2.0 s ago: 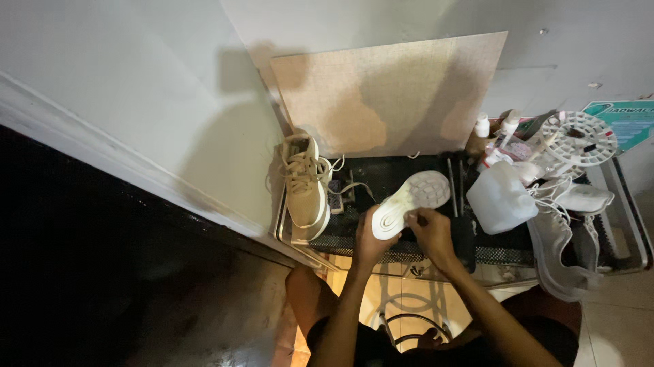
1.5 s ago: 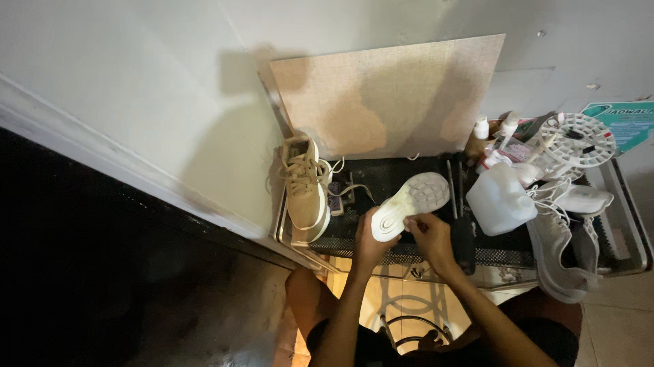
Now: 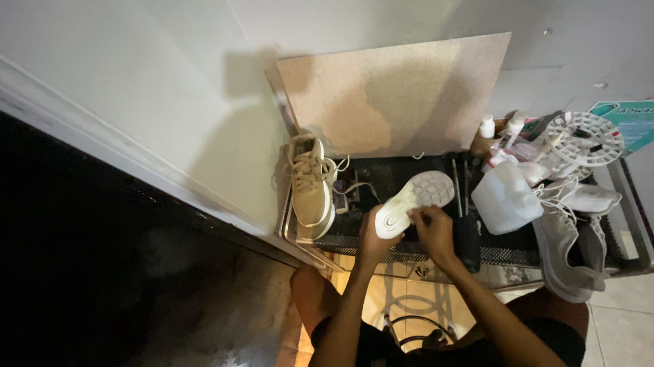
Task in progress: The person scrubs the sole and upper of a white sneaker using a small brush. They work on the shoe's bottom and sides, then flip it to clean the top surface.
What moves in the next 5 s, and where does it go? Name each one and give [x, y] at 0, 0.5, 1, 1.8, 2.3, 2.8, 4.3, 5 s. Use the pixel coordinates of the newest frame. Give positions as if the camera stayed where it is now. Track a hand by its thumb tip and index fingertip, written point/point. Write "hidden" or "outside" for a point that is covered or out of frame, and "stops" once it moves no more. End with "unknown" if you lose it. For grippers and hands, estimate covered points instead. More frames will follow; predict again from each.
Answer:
right hand: [409, 211]/[414, 217] [408, 213]/[413, 217] [407, 206]/[411, 210] [415, 206]/[418, 203] [408, 216]/[412, 212] [409, 210]/[410, 210] [406, 216]/[408, 215] [407, 216]/[409, 217]

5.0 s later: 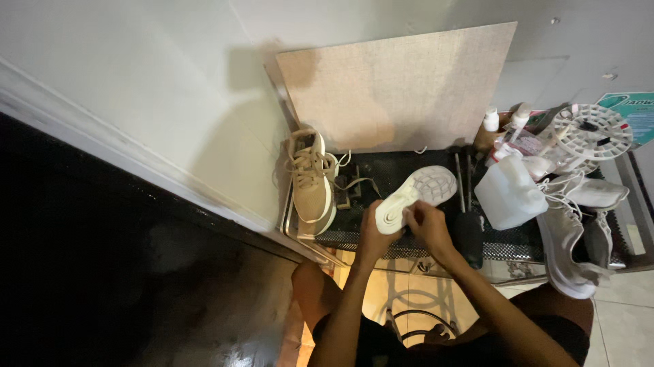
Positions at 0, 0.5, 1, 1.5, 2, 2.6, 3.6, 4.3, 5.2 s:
small white scrubbing pad: [407, 210] [414, 207] [413, 209] [413, 206] [411, 207] [412, 209] [411, 203] [432, 200] [427, 197]
right hand: [408, 213]/[411, 214] [413, 210]/[415, 209] [412, 215]/[416, 215] [412, 209]/[414, 208] [413, 210]/[415, 210] [412, 213]/[415, 213] [411, 205]/[412, 204] [435, 194]/[431, 196] [423, 199]/[425, 190]

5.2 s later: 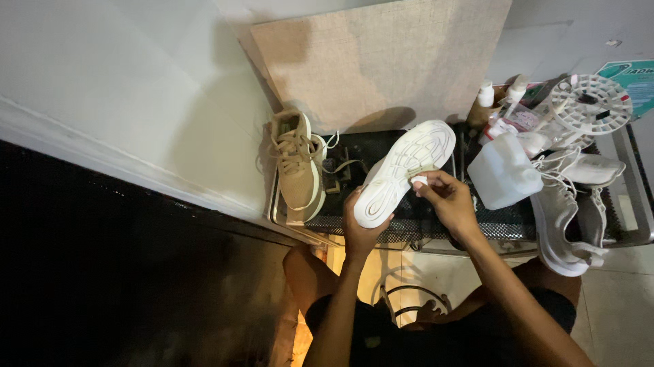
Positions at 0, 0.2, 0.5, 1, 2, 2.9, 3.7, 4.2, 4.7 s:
small white scrubbing pad: [419, 181] [420, 183] [422, 184] [406, 200] [393, 203] [397, 196] [396, 196] [407, 190] [391, 202]
left hand: [391, 216]/[360, 192] [392, 217]/[361, 192] [394, 218]/[364, 194] [397, 219]/[373, 192] stops
right hand: [414, 183]/[417, 174] [415, 185]/[418, 176] [418, 185]/[421, 177] [405, 201]/[407, 196] [392, 208]/[392, 202] [394, 201]/[394, 195] [395, 203]/[394, 195] [408, 194]/[408, 186] [391, 207]/[391, 200]

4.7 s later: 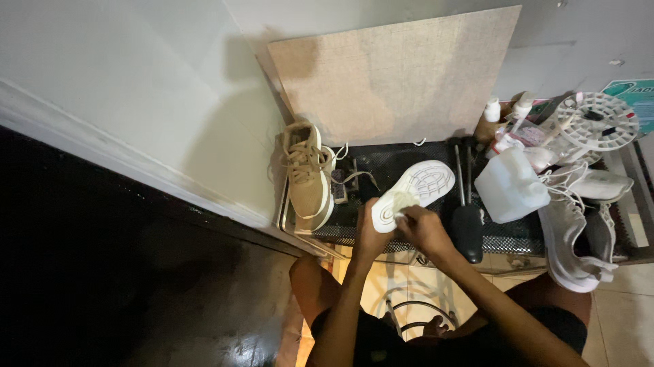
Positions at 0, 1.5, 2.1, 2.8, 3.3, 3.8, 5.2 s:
small white scrubbing pad: [399, 215] [405, 213] [406, 212] [408, 207] [407, 201] [405, 201] [433, 192]
left hand: [397, 225]/[379, 201] [398, 229]/[380, 202] [400, 232]/[380, 203] [400, 233]/[380, 203] [399, 235]/[379, 204] [398, 236]/[376, 204] [410, 242]/[384, 211]
right hand: [399, 220]/[398, 213] [404, 219]/[404, 213] [405, 218]/[406, 212] [407, 212]/[408, 206] [407, 211]/[407, 208] [407, 208]/[405, 201] [434, 196]/[433, 190]

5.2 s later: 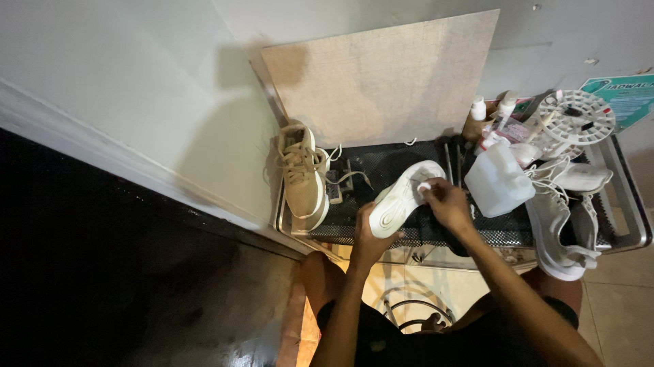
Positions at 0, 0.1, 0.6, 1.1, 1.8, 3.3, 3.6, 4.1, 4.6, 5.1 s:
small white scrubbing pad: [423, 188] [414, 192] [401, 187] hidden hidden hidden hidden hidden hidden [387, 204]
left hand: [403, 235]/[376, 206] [400, 235]/[376, 208] [398, 236]/[376, 207] [396, 235]/[375, 206] [398, 235]/[375, 206] [396, 234]/[372, 208] [396, 236]/[373, 208] [397, 236]/[372, 207] [391, 225]/[370, 205] [394, 233]/[369, 205]
right hand: [424, 191]/[424, 185] [416, 194]/[413, 189] [401, 194]/[397, 186] [398, 193]/[394, 188] [397, 198]/[390, 195] [386, 206]/[384, 206] [377, 214]/[375, 211] [377, 217]/[370, 213] [377, 219]/[374, 219] [389, 210]/[385, 206]

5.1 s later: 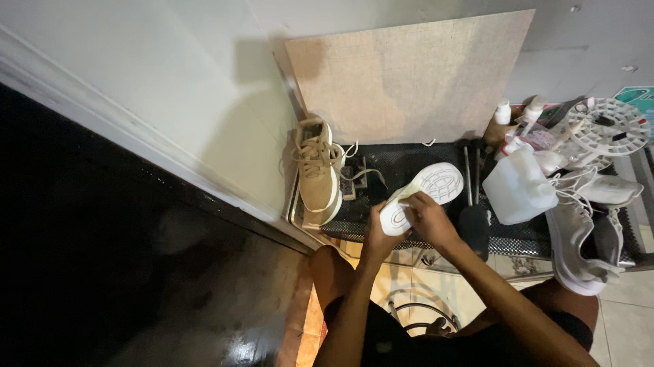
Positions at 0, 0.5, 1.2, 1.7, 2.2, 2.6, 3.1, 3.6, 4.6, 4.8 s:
small white scrubbing pad: [404, 204] [429, 195] [432, 189] [440, 196] [447, 198] [443, 202] [445, 206] [439, 209] [426, 219] [427, 221]
left hand: [409, 233]/[385, 203] [413, 236]/[389, 206] [426, 230]/[393, 207] [421, 225]/[391, 203] [417, 234]/[403, 214] [410, 247]/[408, 229] [408, 209]/[392, 206] [410, 207]/[407, 201] [412, 205]/[408, 192] [410, 206]/[409, 195]
right hand: [405, 209]/[401, 206] [428, 194]/[429, 190] [429, 192]/[431, 183] [438, 195]/[439, 188] [444, 199]/[444, 193] [443, 195]/[440, 195] [445, 198]/[441, 198] [435, 210]/[433, 203] [423, 224]/[420, 218] [422, 227]/[418, 221]

